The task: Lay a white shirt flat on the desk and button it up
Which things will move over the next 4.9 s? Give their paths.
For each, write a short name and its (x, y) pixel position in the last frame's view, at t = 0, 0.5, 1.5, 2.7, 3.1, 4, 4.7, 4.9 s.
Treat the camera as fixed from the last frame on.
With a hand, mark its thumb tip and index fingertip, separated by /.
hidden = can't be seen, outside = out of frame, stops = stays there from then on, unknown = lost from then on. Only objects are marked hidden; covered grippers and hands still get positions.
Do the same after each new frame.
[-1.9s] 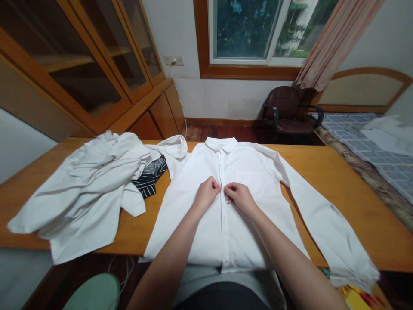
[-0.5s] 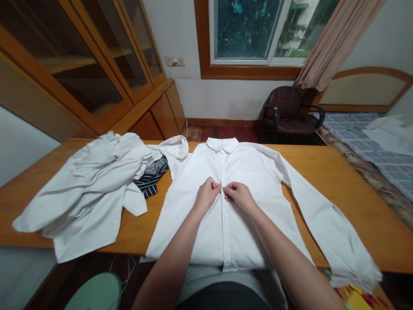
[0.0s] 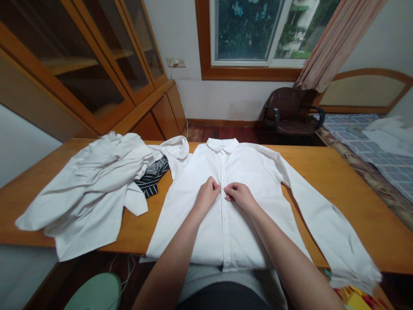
white long-sleeved button-up shirt: (225, 201) (225, 202) (224, 197) (224, 184) stops
left hand: (219, 188)/(216, 188) (219, 189)/(224, 186) (207, 188)/(211, 175) (212, 196)/(216, 183) (211, 195)/(213, 185) (218, 193)/(220, 190) (222, 191)/(221, 193) (221, 191)/(222, 192)
right hand: (225, 188)/(226, 192) (230, 189)/(228, 189) (240, 189)/(239, 177) (235, 194)/(233, 185) (222, 196)/(225, 191) (231, 191)/(228, 193) stops

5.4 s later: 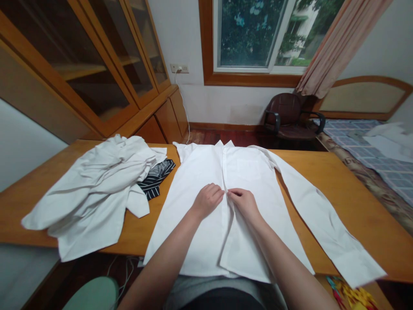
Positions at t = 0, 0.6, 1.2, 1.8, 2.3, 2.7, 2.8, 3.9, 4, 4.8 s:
left hand: (223, 195)/(224, 195) (224, 195)/(224, 195) (223, 195)/(224, 195) (222, 193)/(224, 194) (220, 191)/(221, 192) (221, 192)/(219, 191) (220, 192)/(219, 191) (219, 191)/(217, 191) (219, 191)/(217, 192) (222, 209)/(225, 191)
right hand: (229, 193)/(226, 193) (229, 193)/(226, 192) (229, 193)/(225, 192) (226, 192)/(224, 191) (224, 191)/(222, 191) (224, 193)/(223, 191) (224, 193)/(223, 192) (225, 192)/(227, 197) (225, 192)/(227, 197) (237, 204)/(235, 190)

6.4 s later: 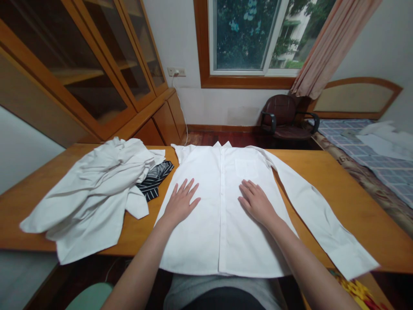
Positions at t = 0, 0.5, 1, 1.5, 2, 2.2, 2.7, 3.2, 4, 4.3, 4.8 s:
right hand: (241, 198)/(240, 187) (239, 180)/(240, 171) (258, 176)/(263, 169) (261, 174)/(261, 168) (262, 166)/(263, 168) (265, 167)/(265, 168) (264, 168)/(263, 169) (265, 168)/(266, 170) (265, 168)/(265, 170) (264, 170)/(265, 171) (261, 173)/(260, 174)

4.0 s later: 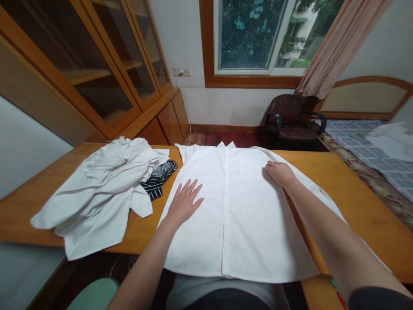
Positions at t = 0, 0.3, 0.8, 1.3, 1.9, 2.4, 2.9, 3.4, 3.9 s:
right hand: (270, 169)/(270, 171) (269, 171)/(270, 172) (266, 175)/(265, 175) (261, 179)/(260, 171) (251, 203)/(245, 197) (231, 228)/(224, 228) (228, 239)/(229, 236) (236, 229)/(229, 216) (233, 228)/(232, 231)

